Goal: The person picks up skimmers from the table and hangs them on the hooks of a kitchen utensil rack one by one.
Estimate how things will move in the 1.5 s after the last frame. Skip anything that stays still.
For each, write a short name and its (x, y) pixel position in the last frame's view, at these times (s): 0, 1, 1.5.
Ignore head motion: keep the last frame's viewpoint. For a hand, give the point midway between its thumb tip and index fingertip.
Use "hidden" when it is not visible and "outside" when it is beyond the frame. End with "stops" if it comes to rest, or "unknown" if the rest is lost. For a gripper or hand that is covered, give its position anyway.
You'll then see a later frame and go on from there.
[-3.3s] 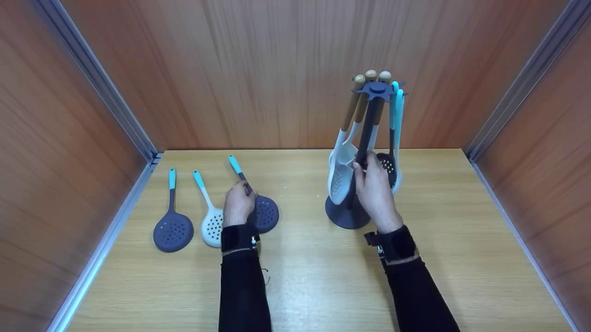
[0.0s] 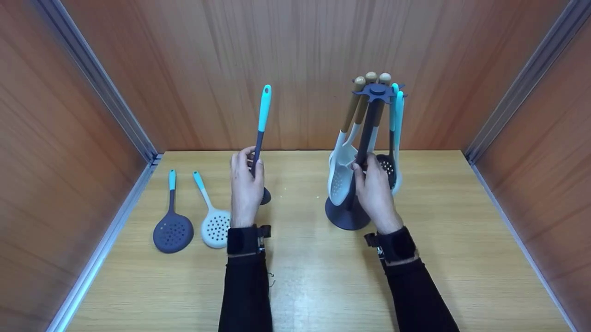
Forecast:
dark gray skimmer with turquoise handle: (256, 160) (262, 156) (271, 155)
left hand: (253, 155) (266, 149) (275, 148)

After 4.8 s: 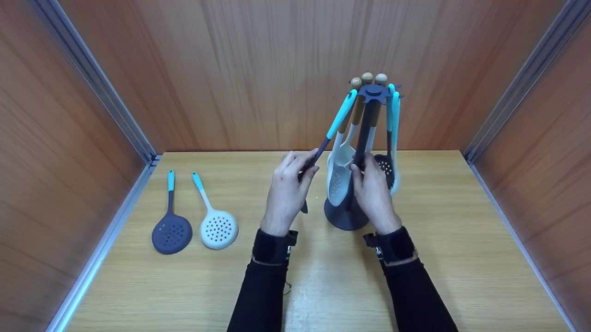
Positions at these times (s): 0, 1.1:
dark gray skimmer with turquoise handle: (313, 160) (328, 164)
left hand: (313, 159) (323, 168)

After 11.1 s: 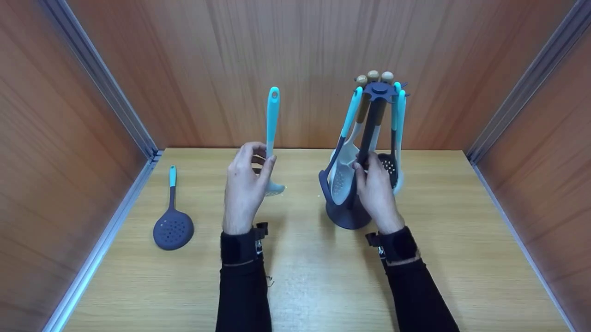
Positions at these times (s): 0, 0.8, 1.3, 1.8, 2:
white skimmer with turquoise handle: (269, 159) (285, 159) (294, 161) (303, 163) (310, 163)
left hand: (266, 154) (283, 155) (292, 154) (304, 156) (310, 156)

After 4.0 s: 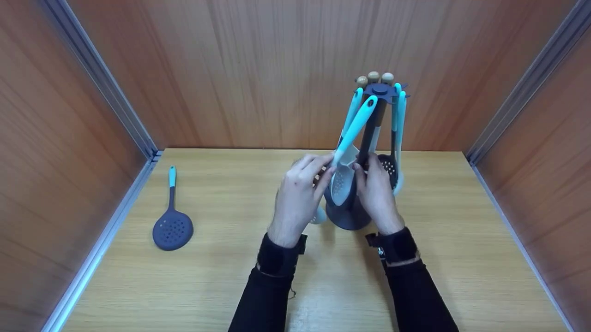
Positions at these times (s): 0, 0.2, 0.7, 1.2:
white skimmer with turquoise handle: (332, 166) (334, 167) (339, 171) (344, 175)
left hand: (330, 164) (332, 164) (338, 167) (342, 170)

